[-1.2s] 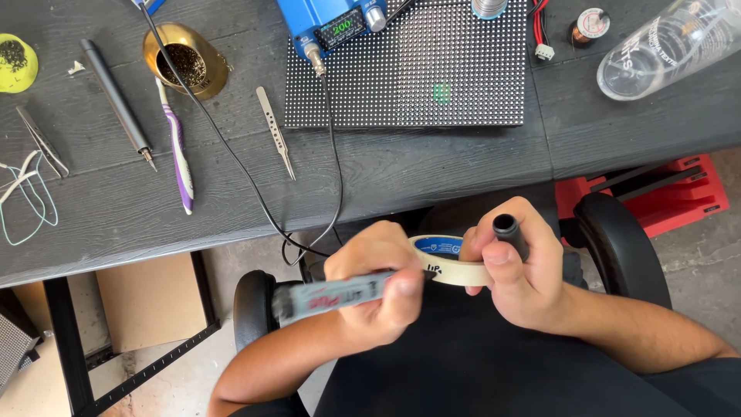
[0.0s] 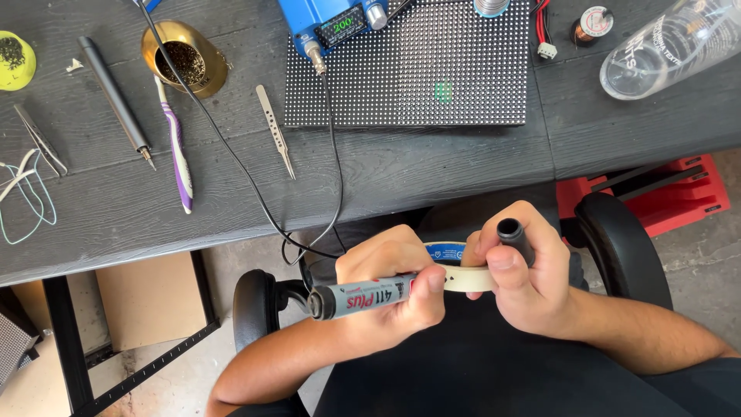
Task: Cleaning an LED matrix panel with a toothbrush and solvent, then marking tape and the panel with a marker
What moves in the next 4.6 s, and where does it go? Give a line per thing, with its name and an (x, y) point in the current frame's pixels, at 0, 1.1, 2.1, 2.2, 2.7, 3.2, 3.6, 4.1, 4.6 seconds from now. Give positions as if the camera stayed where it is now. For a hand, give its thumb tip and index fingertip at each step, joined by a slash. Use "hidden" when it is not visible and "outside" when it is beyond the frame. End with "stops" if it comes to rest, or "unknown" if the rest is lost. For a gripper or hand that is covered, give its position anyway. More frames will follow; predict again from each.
grey permanent marker: (370, 294) (369, 290) (406, 94) (403, 89) (404, 78) (413, 75) (418, 73) stops
masking tape roll: (457, 266) (461, 267) (550, 109) (544, 100) (520, 106) stops
black marker cap: (514, 240) (518, 240) (628, 32) (622, 32) (603, 51) (607, 57) stops
left hand: (443, 269)/(431, 279) (438, 270)/(433, 281) (424, 94)/(415, 84) (420, 87)/(413, 82) (413, 74)/(411, 80) (417, 77)/(412, 81) (421, 79)/(416, 76) stops
right hand: (498, 254)/(486, 249) (503, 253)/(487, 250) (645, 23)/(594, 81) (637, 20)/(589, 77) (605, 44)/(579, 88) (584, 72)/(576, 89) (587, 71)/(579, 92) stops

